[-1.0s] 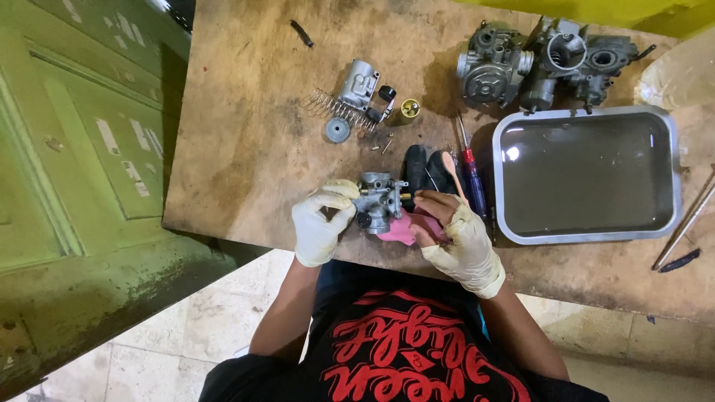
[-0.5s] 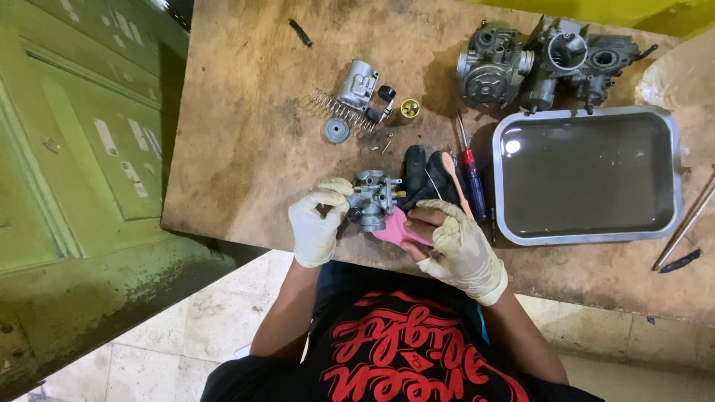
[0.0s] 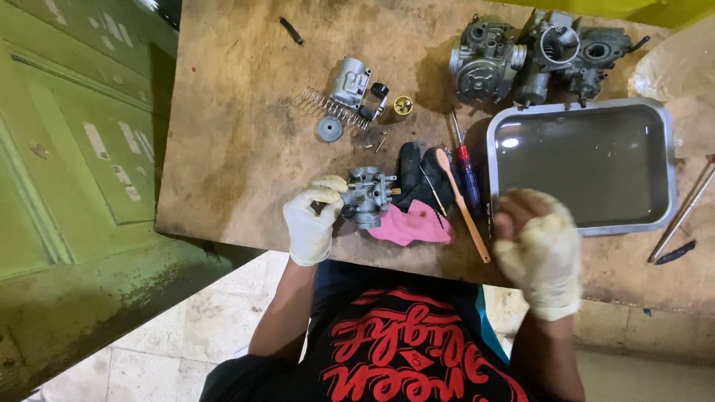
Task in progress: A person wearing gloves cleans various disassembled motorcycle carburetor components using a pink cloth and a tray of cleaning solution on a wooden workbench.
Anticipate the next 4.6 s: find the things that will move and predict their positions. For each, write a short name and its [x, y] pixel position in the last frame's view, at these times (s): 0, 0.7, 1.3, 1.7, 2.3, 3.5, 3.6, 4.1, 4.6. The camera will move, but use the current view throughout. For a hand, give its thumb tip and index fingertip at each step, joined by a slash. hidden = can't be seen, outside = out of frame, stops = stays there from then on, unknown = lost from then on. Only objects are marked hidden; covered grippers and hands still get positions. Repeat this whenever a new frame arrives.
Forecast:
small brass carburetor jet: hidden hidden hidden hidden [518, 158] [416, 142] [410, 140] [389, 146] [389, 146]
right hand: [491, 218]/[496, 207] [520, 177]/[520, 158] [521, 178]/[518, 170] [515, 175]/[514, 163] [517, 166]/[509, 156] [414, 146]/[415, 135] [408, 143]/[407, 134] [410, 139]/[406, 126] [482, 141]/[480, 139]

